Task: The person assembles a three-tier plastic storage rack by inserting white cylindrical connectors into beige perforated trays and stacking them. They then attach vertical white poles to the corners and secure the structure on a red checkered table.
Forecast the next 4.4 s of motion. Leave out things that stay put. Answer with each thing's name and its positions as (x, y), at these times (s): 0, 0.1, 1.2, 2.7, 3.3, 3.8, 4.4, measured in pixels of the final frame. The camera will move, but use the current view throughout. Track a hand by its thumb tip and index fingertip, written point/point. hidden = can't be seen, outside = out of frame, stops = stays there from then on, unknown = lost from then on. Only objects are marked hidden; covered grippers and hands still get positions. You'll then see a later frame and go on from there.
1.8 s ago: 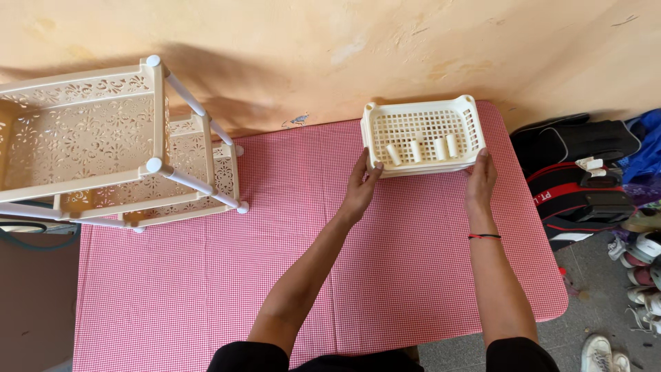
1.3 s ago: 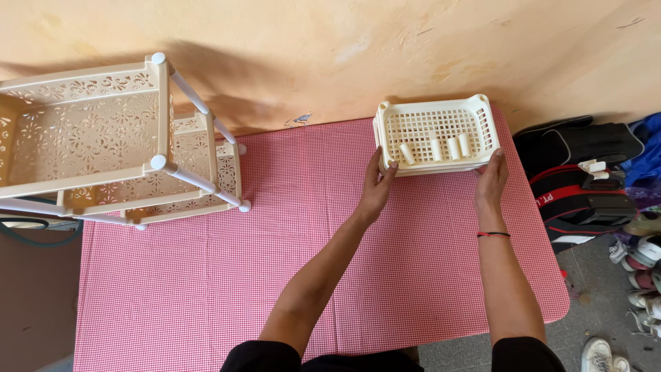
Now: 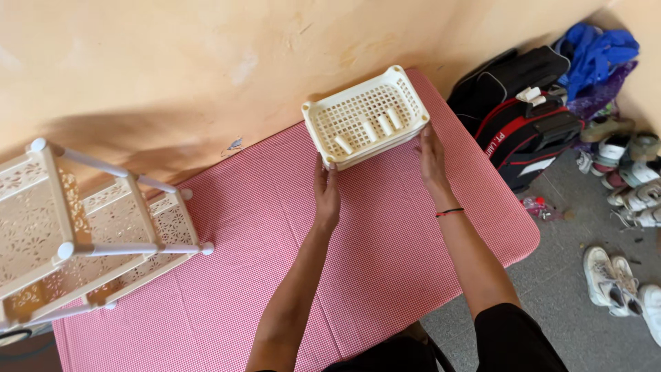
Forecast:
stack of cream lattice baskets with connectors: (366, 118) (365, 118) (385, 105) stops
beige three-tier rack with white poles: (83, 238) (83, 238) (83, 238) (83, 238) (60, 229) (129, 223) (224, 214)
left hand: (332, 164)/(320, 153) (331, 164)/(318, 153) (274, 245)/(250, 228) (65, 312)/(33, 309) (57, 293)/(34, 288) (119, 300)/(96, 289) (197, 288)/(178, 271)
right hand: (428, 129)/(426, 116) (427, 129)/(425, 117) (348, 193)/(353, 174) (156, 240)/(156, 204) (165, 225)/(158, 203) (230, 212)/(229, 203) (310, 219)/(308, 188)

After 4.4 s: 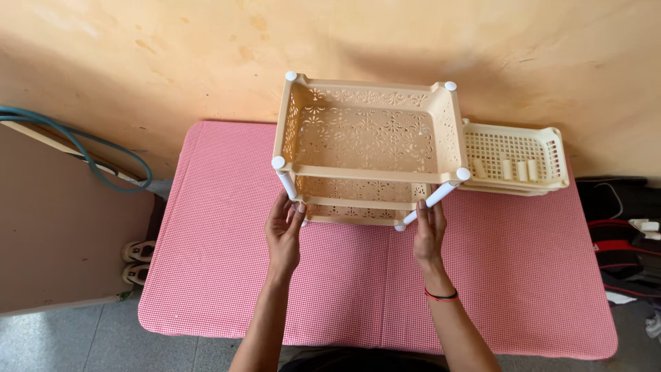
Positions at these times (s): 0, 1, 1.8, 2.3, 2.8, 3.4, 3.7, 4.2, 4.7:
beige three-tier rack with white poles: (367, 160) (393, 181) (394, 194) (399, 211) (399, 213) (396, 234) (391, 236) (391, 234) (392, 230)
left hand: (300, 207)/(289, 187) (323, 222)/(313, 201) (318, 235)/(309, 213) (319, 254)/(316, 234) (317, 251)/(320, 235) (312, 245)/(310, 227) (308, 242)/(307, 221) (308, 244)/(305, 220) (315, 239)/(310, 213)
right hand: (422, 204)/(430, 180) (440, 218)/(435, 201) (440, 229)/(434, 213) (445, 253)/(442, 239) (447, 247)/(448, 229) (454, 255)/(464, 234) (451, 259)/(460, 236) (451, 257)/(460, 233) (456, 255)/(462, 233)

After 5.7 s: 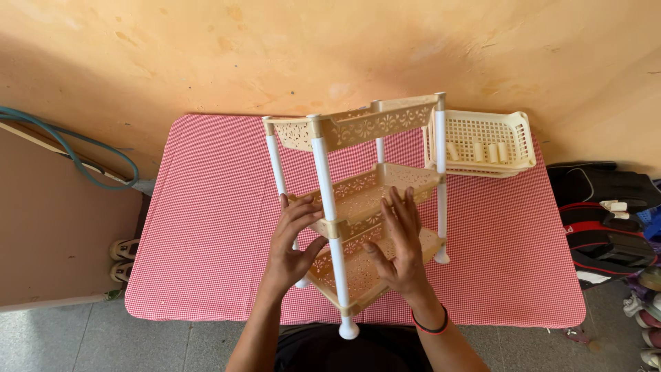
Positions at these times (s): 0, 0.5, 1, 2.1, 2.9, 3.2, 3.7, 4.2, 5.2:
beige three-tier rack with white poles: (356, 202) (356, 200) (360, 195) (378, 201) (377, 202) (378, 204) (379, 211) (370, 192) (373, 190)
left hand: (332, 242)/(324, 215) (347, 236)/(352, 211) (360, 243)/(380, 221) (336, 234)/(331, 205) (335, 222)/(337, 200) (340, 226)/(336, 192) (339, 222)/(339, 198) (341, 217)/(342, 212) (338, 222)/(290, 193)
right hand: (364, 242)/(383, 199) (361, 261)/(385, 203) (391, 234)/(414, 203) (432, 230)/(450, 201) (433, 233)/(450, 202) (432, 237)/(449, 209) (436, 244)/(457, 215) (419, 253)/(443, 225) (433, 237)/(454, 216)

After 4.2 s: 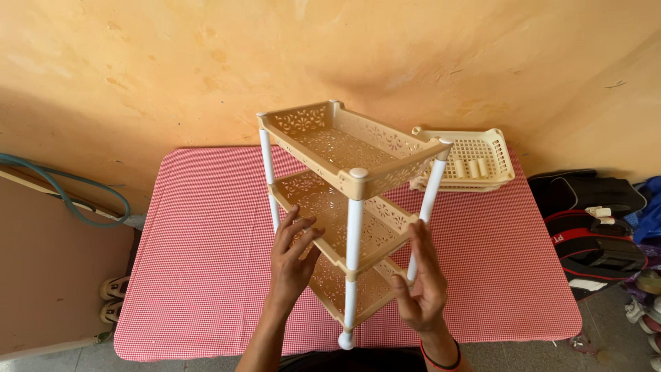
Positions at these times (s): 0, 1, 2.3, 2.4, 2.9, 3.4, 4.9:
beige three-tier rack with white poles: (346, 215) (348, 214) (348, 219) (348, 219) (348, 221) (360, 219) (345, 226)
left hand: (323, 242)/(323, 236) (318, 247)/(267, 224) (288, 245)/(283, 222) (288, 245)/(282, 222) (294, 250)/(289, 227) (319, 275)/(317, 234) (293, 263)/(290, 235)
right hand: (395, 272)/(413, 243) (411, 253)/(427, 232) (408, 239)/(429, 217) (392, 241)/(409, 221) (327, 260)/(344, 228) (306, 281)/(325, 235) (393, 271)/(409, 235)

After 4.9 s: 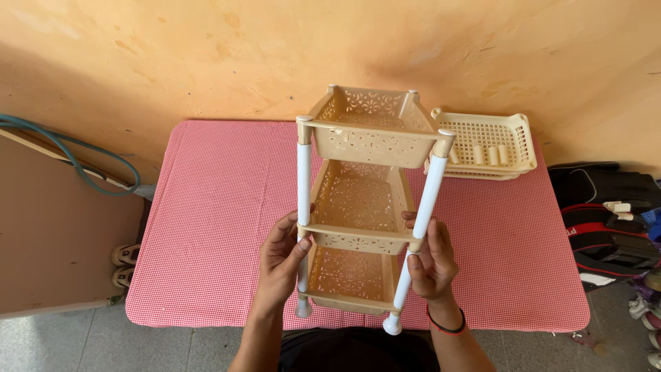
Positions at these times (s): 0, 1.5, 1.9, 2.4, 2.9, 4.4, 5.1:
beige three-tier rack with white poles: (364, 207) (394, 199) (398, 204) (391, 207) (370, 211) (360, 199) (360, 200)
left hand: (307, 241)/(305, 213) (345, 255)/(357, 222) (314, 193)/(302, 169) (310, 193)/(311, 173) (288, 224)/(286, 198) (299, 192)/(297, 177) (290, 250)/(294, 232)
right hand: (411, 255)/(431, 220) (352, 263)/(378, 222) (371, 268)/(396, 228) (408, 272)/(431, 234) (447, 238)/(461, 203) (427, 190)/(422, 172) (437, 256)/(429, 232)

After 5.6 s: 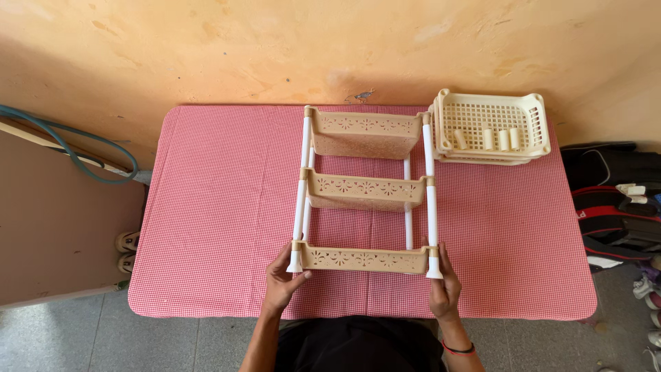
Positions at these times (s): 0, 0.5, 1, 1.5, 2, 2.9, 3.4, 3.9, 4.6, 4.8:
beige three-tier rack with white poles: (366, 191) (370, 187) (378, 185) (387, 195) (397, 179) (383, 158) (380, 158) (377, 158) (376, 180) (375, 185)
left hand: (311, 273)/(301, 243) (314, 267)/(300, 235) (304, 246)/(289, 210) (300, 244)/(288, 189) (285, 235)/(301, 178) (327, 190)/(310, 147) (324, 205)/(304, 173) (315, 209)/(307, 188) (308, 220)/(302, 200) (305, 224)/(299, 205)
right hand: (432, 268)/(440, 242) (414, 271)/(440, 238) (453, 244)/(467, 203) (502, 231)/(482, 167) (516, 205)/(480, 157) (452, 196)/(468, 165) (432, 206)/(461, 176) (418, 211)/(434, 185) (433, 219)/(448, 198) (434, 226)/(447, 204)

